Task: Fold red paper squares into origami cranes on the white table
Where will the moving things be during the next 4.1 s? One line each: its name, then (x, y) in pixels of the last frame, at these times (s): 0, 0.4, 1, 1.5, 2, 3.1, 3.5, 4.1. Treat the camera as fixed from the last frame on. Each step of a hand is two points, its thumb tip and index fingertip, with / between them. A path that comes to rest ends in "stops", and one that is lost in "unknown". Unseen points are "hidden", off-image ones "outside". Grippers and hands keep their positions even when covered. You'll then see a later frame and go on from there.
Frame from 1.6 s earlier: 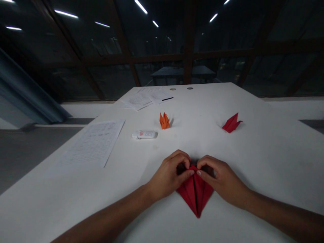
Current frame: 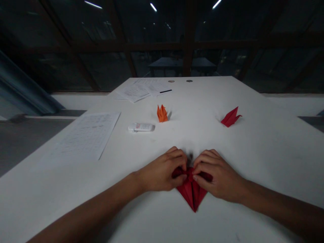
partly folded red origami paper: (193, 185) (194, 185) (192, 184) (192, 183) (192, 182) (192, 178) (193, 177) (190, 182)
left hand: (185, 178)/(187, 175) (182, 173)/(189, 173) (190, 191)/(194, 174) (192, 189)/(185, 175) (190, 186)/(185, 175) (191, 179)/(191, 168) (191, 178)/(190, 170) (189, 177)/(194, 161)
right hand: (196, 176)/(195, 179) (193, 177)/(196, 176) (191, 180)/(194, 176) (191, 194)/(193, 180) (190, 202)/(192, 182) (194, 193)/(187, 176) (201, 165)/(196, 161) (198, 167)/(195, 157)

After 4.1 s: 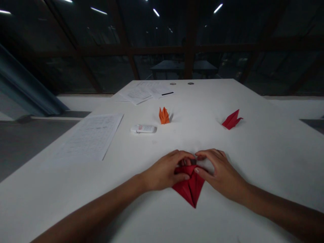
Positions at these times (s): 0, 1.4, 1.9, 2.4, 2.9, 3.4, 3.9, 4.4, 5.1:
partly folded red origami paper: (191, 182) (194, 166) (197, 157) (193, 161) (196, 168) (199, 162) (201, 160) (201, 162) (190, 157)
left hand: (190, 178)/(196, 162) (180, 175)/(193, 168) (190, 164)/(187, 150) (183, 154)/(184, 147) (190, 171)/(189, 148) (191, 176)/(193, 173) (190, 175)/(187, 168) (188, 170)/(189, 167) (180, 155)/(174, 140)
right hand: (199, 168)/(196, 158) (202, 176)/(195, 173) (201, 159)/(200, 160) (202, 161)/(199, 152) (203, 155)/(203, 159) (205, 150)/(212, 160) (205, 149)/(213, 160) (204, 151)/(212, 162) (202, 161)/(202, 162)

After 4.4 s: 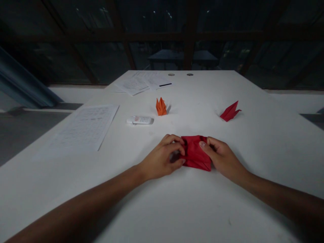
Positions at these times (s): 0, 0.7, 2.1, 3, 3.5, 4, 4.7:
partly folded red origami paper: (196, 153) (186, 148) (193, 163) (188, 163) (183, 169) (184, 168) (183, 166)
left hand: (184, 161)/(184, 158) (176, 146)/(171, 131) (186, 164)/(184, 133) (180, 143)/(184, 138) (182, 142)/(180, 134) (185, 164)/(185, 135) (177, 141)/(175, 126)
right hand: (200, 142)/(207, 153) (198, 152)/(198, 153) (196, 162)/(194, 142) (195, 157)/(193, 153) (188, 180)/(179, 166) (191, 179)/(190, 177) (197, 156)/(199, 143)

